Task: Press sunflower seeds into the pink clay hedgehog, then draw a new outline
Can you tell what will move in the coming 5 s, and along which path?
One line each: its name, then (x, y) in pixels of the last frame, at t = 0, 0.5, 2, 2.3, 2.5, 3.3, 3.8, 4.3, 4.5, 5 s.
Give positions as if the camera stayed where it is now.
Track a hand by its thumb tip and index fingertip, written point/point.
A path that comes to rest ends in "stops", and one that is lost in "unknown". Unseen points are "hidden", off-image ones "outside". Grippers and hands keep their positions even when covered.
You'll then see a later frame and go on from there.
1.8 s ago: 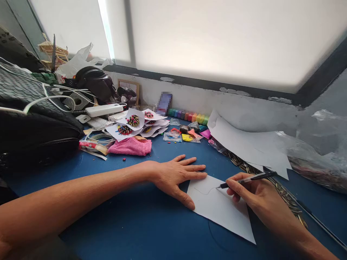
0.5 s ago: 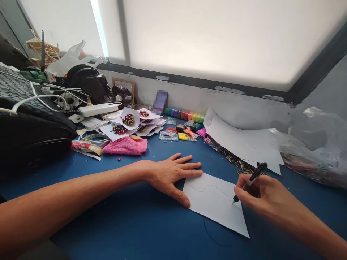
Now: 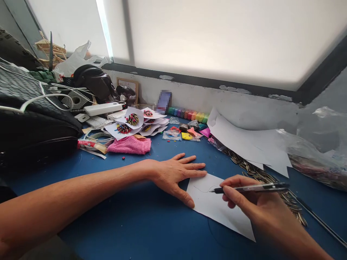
black ballpoint pen: (248, 188) (232, 199) (244, 197) (250, 197) (255, 197) (262, 192) (260, 196) (256, 197) (256, 197) (260, 191)
right hand: (223, 185)/(222, 192) (210, 193)/(204, 190) (221, 194)/(224, 211) (229, 198)/(235, 214) (236, 200)/(242, 213) (242, 195)/(253, 211) (242, 201)/(252, 215) (240, 204)/(247, 218) (238, 204)/(246, 217) (235, 186)/(234, 198)

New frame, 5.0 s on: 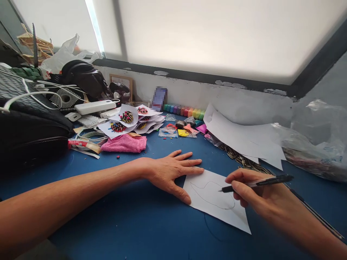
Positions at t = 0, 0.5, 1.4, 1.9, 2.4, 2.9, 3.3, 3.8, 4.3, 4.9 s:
black ballpoint pen: (255, 184) (240, 189) (239, 194) (262, 180) (251, 181) (252, 177) (257, 183) (257, 183) (252, 189) (238, 189)
small white drawing paper: (216, 198) (216, 198) (216, 198) (212, 192) (205, 179) stops
right hand: (230, 181)/(230, 192) (218, 182)/(218, 197) (216, 189)/(222, 208) (234, 171)/(232, 186) (225, 174)/(223, 187) (227, 172)/(231, 191) (231, 175)/(234, 195) (229, 175)/(234, 193) (219, 180)/(220, 193) (210, 182)/(209, 191)

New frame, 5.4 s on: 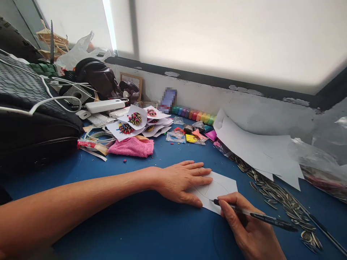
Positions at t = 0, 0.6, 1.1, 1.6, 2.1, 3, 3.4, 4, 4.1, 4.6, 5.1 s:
black ballpoint pen: (252, 214) (251, 213) (252, 213) (252, 212) (266, 216) (264, 216) (264, 216) (263, 215) (263, 215) (274, 218) (281, 219)
right hand: (220, 202)/(218, 208) (221, 203)/(220, 211) (221, 203)/(219, 214) (222, 200)/(221, 212) (231, 202)/(233, 216) (229, 205)/(231, 219) (230, 205)/(233, 220) (231, 205)/(233, 221) (231, 204)/(233, 219) (238, 201)/(234, 204) (244, 197)/(234, 189)

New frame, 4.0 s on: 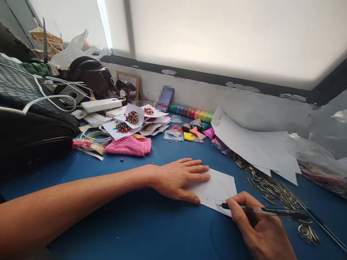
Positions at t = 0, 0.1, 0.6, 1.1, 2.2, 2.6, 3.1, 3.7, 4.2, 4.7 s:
black ballpoint pen: (261, 210) (261, 210) (272, 212) (278, 214) (303, 205) (262, 203) (231, 175) (227, 175) (224, 176) (224, 176)
small white drawing paper: (212, 190) (212, 190) (212, 190) (212, 190) (210, 185) (206, 182) stops
right hand: (228, 201)/(231, 217) (228, 199)/(231, 215) (235, 197)/(232, 199) (242, 192)/(232, 186) (267, 186)/(253, 185) (232, 189)/(222, 193) (214, 168)/(210, 182) (209, 171)/(209, 186) (205, 173)/(206, 187) (207, 174)/(205, 187)

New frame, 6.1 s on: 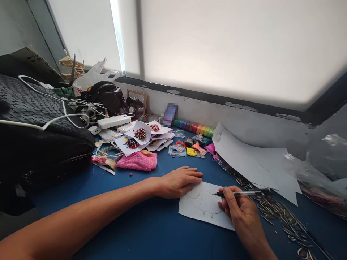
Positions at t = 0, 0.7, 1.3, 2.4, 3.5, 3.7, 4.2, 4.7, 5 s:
black ballpoint pen: (242, 194) (241, 197) (232, 199) (232, 196) (227, 198) (227, 199) (226, 199) (227, 199) (230, 198)
left hand: (195, 187)/(205, 184) (197, 189)/(206, 183) (196, 225)/(210, 185) (197, 216)/(208, 186) (201, 221)/(210, 186) (201, 221)/(211, 187) unknown
right hand: (222, 185)/(221, 197) (221, 190)/(221, 207) (212, 192)/(209, 193) (213, 189)/(212, 197) (210, 193)/(207, 195) (210, 194)/(207, 195) (209, 193)/(206, 195) (208, 193)/(205, 199) (211, 191)/(210, 196)

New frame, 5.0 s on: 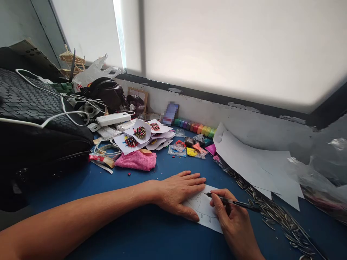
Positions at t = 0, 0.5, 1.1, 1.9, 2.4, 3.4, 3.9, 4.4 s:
right hand: (211, 194)/(210, 199) (210, 195)/(207, 199) (213, 194)/(212, 201) (211, 194)/(209, 201) (213, 195)/(214, 211) (210, 196)/(209, 207) stops

